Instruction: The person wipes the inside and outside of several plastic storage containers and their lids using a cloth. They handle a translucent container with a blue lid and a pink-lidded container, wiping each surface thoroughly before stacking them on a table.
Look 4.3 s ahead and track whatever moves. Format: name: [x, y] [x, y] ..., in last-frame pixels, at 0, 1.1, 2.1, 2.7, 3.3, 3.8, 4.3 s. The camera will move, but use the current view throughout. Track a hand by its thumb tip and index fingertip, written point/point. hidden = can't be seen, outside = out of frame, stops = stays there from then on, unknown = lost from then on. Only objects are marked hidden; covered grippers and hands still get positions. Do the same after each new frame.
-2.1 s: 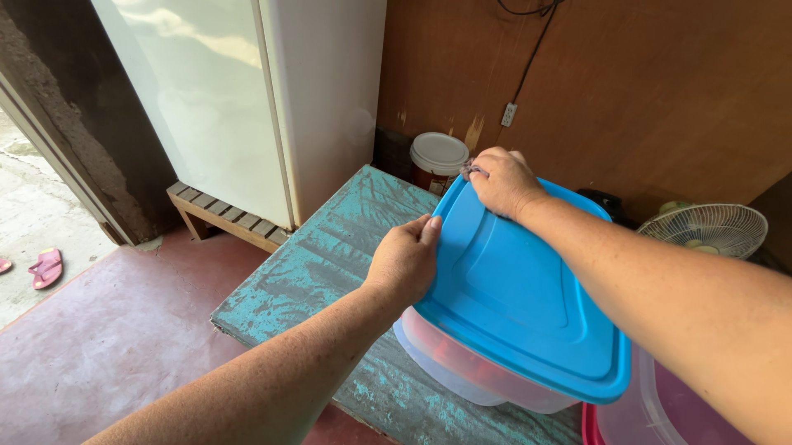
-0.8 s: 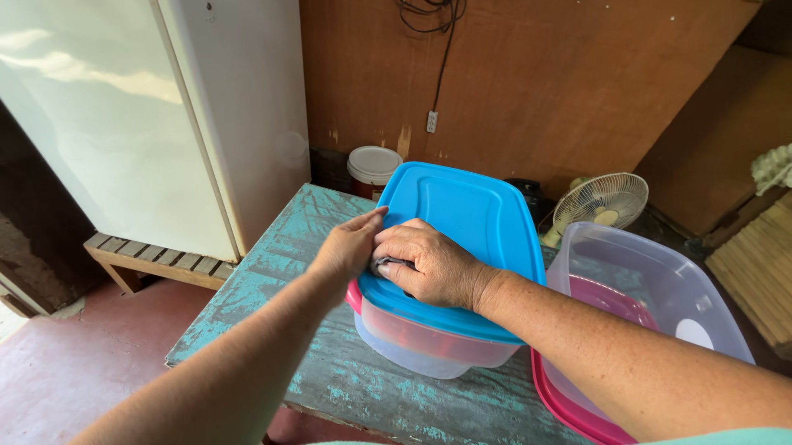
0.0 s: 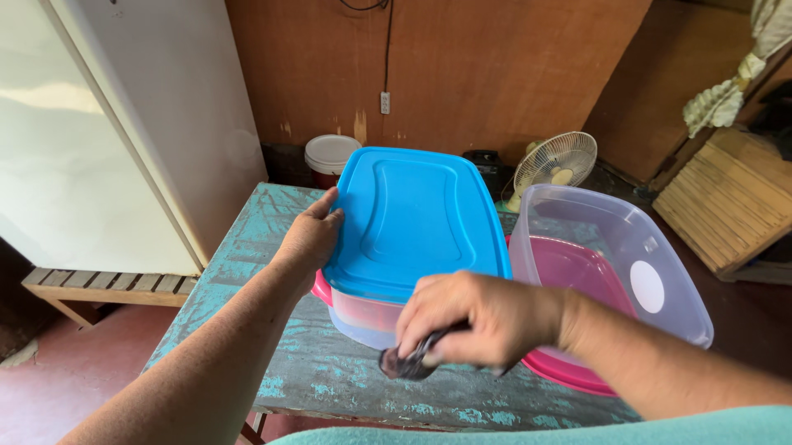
dark patterned cloth: [418, 355] [384, 268] [394, 201] [420, 183] [377, 152] [355, 157] [342, 215]
left hand: [339, 212]/[334, 189] [343, 210]/[340, 191] [338, 208]/[334, 193] [339, 209]/[335, 194] [335, 209]/[330, 192] [335, 195]/[338, 196] [328, 187]/[350, 207]
right hand: [434, 360]/[406, 352] [405, 278]/[387, 260] [400, 220]/[396, 201] [430, 196]/[428, 185] [381, 157]/[385, 152] [360, 171]/[356, 158] [349, 237]/[336, 223]

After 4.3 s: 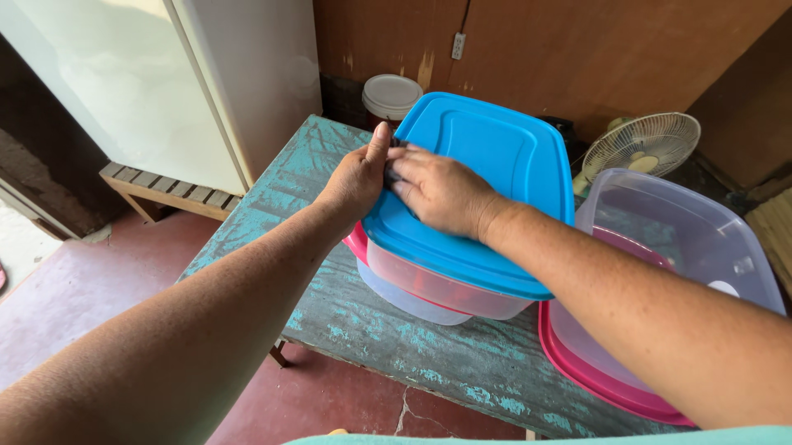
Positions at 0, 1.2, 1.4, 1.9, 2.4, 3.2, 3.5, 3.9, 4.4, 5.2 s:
dark patterned cloth: [394, 161] [540, 184] [510, 175] [423, 207] [432, 152] [421, 187] [424, 158] [433, 137] [462, 113] [515, 178]
left hand: [383, 127]/[403, 154] [390, 157]/[379, 143] [379, 170]/[374, 155] [381, 167]/[389, 148] [373, 169]/[370, 152] [381, 169]/[379, 150] stops
right hand: [397, 187]/[385, 169] [535, 185]/[521, 169] [505, 178]/[505, 159] [451, 199]/[434, 195] [435, 165]/[428, 157] [418, 215]/[419, 189] [434, 171]/[429, 169] [449, 149]/[434, 153] [476, 115]/[467, 118] [528, 185]/[520, 186]

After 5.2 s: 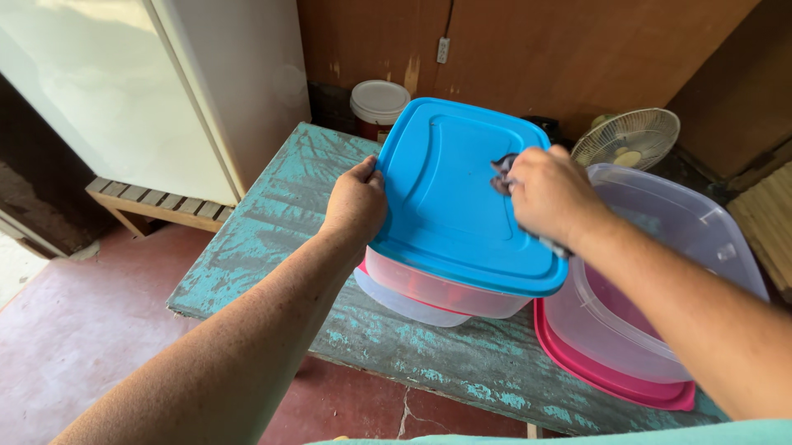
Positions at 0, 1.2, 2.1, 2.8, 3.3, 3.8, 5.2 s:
dark patterned cloth: [507, 177] [410, 157] [402, 210] [410, 121] [424, 116] [394, 201] [509, 154]
left hand: [379, 173]/[375, 158] [369, 169]/[373, 156] [358, 156]/[387, 173] [378, 173]/[370, 159] [377, 172]/[370, 158] [376, 170]/[372, 156] [378, 171]/[375, 152]
right hand: [520, 183]/[512, 184] [400, 194]/[390, 175] [405, 226]/[395, 216] [412, 108]/[406, 102] [429, 131]/[431, 132] [416, 229]/[404, 218] [518, 166]/[513, 158]

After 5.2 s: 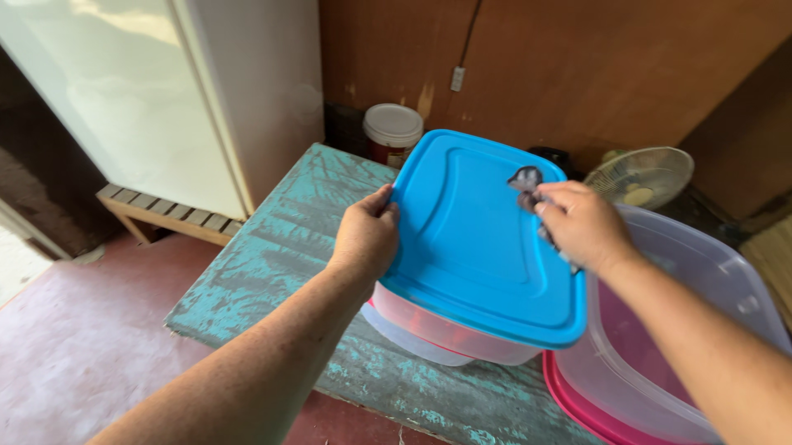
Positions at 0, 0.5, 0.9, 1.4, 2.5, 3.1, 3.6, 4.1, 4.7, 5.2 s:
dark patterned cloth: [531, 193] [484, 274] [537, 186] [573, 173] [601, 172] [628, 239] [627, 239] [566, 280] [503, 323] [542, 283]
blue plastic lid: [479, 232] [510, 235] [497, 247] [500, 242] [496, 234] [510, 234] [515, 222] [526, 219] [507, 77] [345, 162]
translucent plastic container: [468, 277] [478, 268] [471, 278] [478, 277] [478, 271] [484, 266] [481, 255] [471, 254] [473, 247] [494, 236]
left hand: [397, 203]/[395, 183] [407, 197]/[412, 175] [479, 261]/[468, 229] [473, 255]/[469, 238] [494, 367]/[515, 264] [552, 341]/[517, 239] [579, 294]/[604, 241] [547, 236]/[606, 183] [424, 14]/outside [262, 107]/[246, 86]
right hand: [541, 206]/[534, 197] [504, 292]/[488, 278] [537, 176]/[541, 167] [540, 160]/[549, 166] [586, 145]/[595, 143] [589, 206]/[594, 205] [614, 198]/[601, 197] [534, 241]/[544, 247] [494, 366]/[499, 335] [539, 296]/[546, 285]

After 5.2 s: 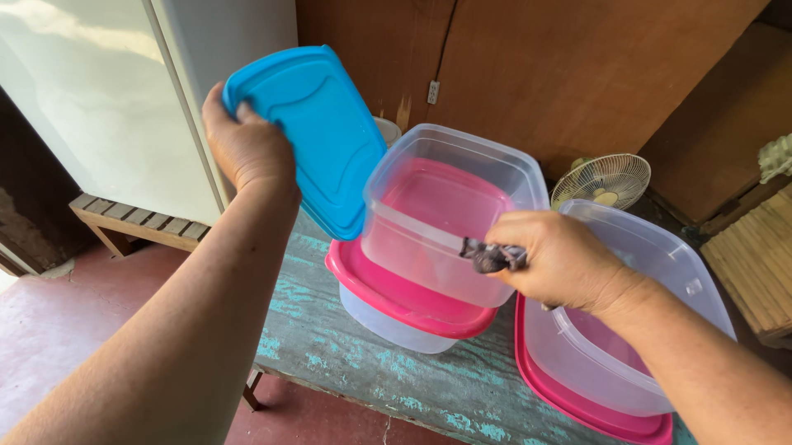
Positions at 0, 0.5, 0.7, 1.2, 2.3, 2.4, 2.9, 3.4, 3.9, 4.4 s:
dark patterned cloth: [495, 256] [491, 229] [456, 253] [474, 222] [451, 169] [445, 164] [370, 160] [404, 161] [466, 203] [430, 155]
blue plastic lid: [312, 136] [375, 223] [410, 231] [407, 238] stops
translucent plastic container: [453, 215] [452, 172] [429, 206] [423, 221] [427, 207] [431, 202] [432, 175] [457, 187] stops
left hand: [242, 101]/[226, 83] [301, 218]/[289, 209] [319, 224]/[318, 227] [345, 236]/[333, 194] [338, 259]/[326, 201] [339, 259]/[328, 200] [337, 208]/[336, 141] [376, 160]/[404, 108] [382, 179]/[417, 118] [385, 176]/[418, 117]
right hand: [493, 268]/[499, 258] [478, 240]/[488, 229] [450, 267]/[456, 255] [445, 200]/[452, 219] [444, 169]/[453, 145] [439, 161]/[446, 142] [366, 162]/[365, 122] [405, 161]/[401, 114] [450, 206]/[469, 184] [431, 178]/[432, 125]

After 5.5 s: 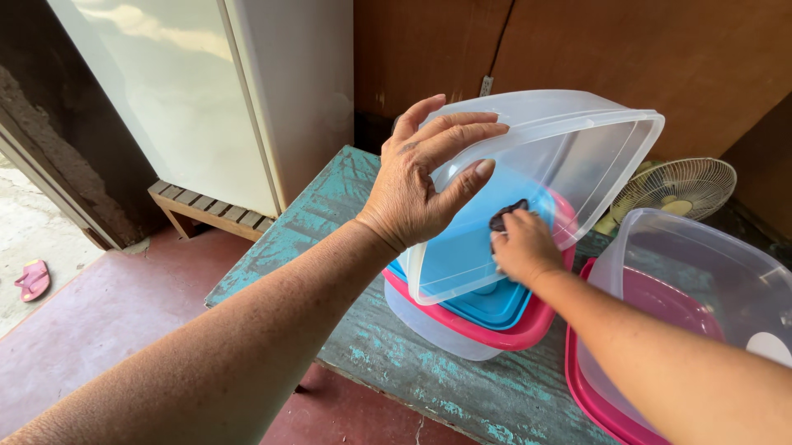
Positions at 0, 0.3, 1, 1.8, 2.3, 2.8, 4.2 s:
dark patterned cloth: [505, 222] [466, 233] [437, 310] [493, 234] [511, 211] hidden [449, 277]
left hand: [495, 165]/[500, 131] [502, 165]/[504, 131] [494, 165]/[498, 130] [491, 164]/[498, 131] [501, 166]/[507, 133] [506, 170]/[510, 134] [483, 194]/[525, 144]
right hand: [495, 235]/[504, 227] [456, 250]/[460, 233] [427, 293]/[416, 290] [504, 233]/[495, 223] [515, 222]/[518, 203] [434, 263]/[432, 252] [435, 289]/[425, 280]

